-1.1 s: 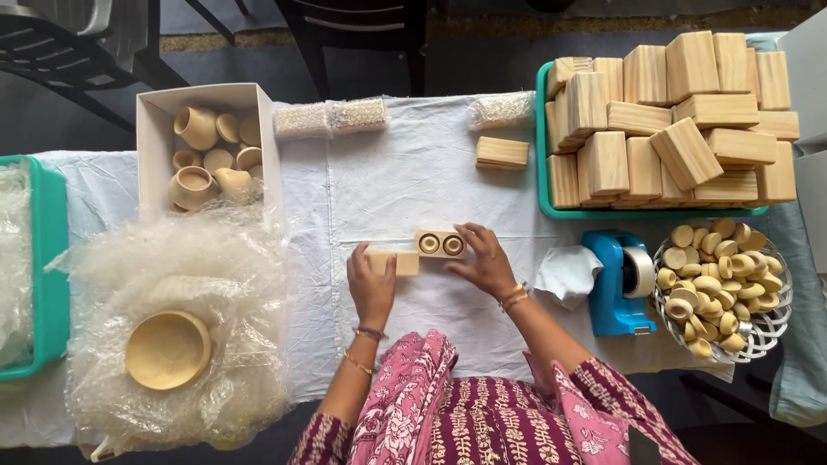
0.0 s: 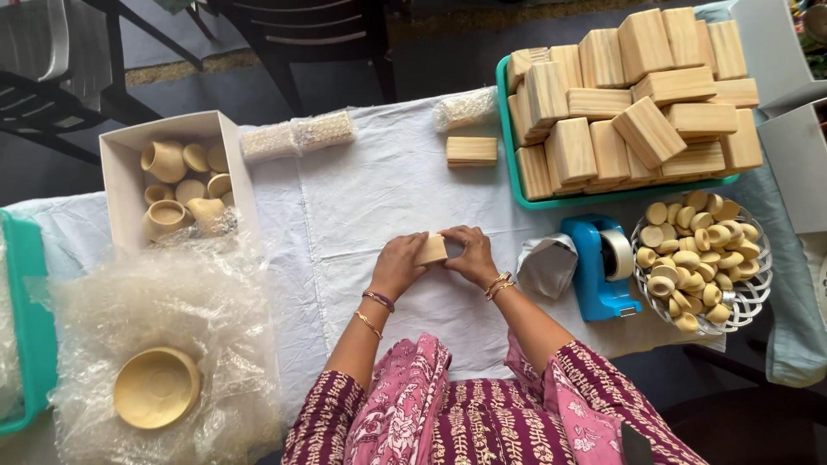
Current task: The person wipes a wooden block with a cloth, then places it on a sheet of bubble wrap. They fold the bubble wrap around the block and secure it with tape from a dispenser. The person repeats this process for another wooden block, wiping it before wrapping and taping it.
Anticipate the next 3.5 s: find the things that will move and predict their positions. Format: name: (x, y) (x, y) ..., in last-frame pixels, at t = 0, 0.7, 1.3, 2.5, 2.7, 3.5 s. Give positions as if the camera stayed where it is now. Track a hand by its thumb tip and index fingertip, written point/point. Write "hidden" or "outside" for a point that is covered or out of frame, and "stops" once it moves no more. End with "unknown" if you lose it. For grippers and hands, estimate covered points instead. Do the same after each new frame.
plain wooden block lid: (426, 251) (418, 251) (431, 248) (433, 231) (448, 260) (437, 257)
wooden block base with two round recesses: (448, 248) (420, 259) (435, 253) (433, 235) (454, 264) (444, 262)
white wiping cloth: (547, 265) (527, 244) (403, 250) (442, 258) (469, 210) (467, 221)
left hand: (427, 268)/(426, 232) (409, 276)/(396, 246) (407, 268)/(397, 247) (413, 234)/(419, 211) (433, 254)/(436, 226) (441, 256)/(434, 217)
right hand: (443, 261)/(440, 235) (529, 268)/(513, 251) (405, 263)/(398, 251) (445, 267)/(441, 254) (450, 232)/(457, 217) (465, 226)/(459, 215)

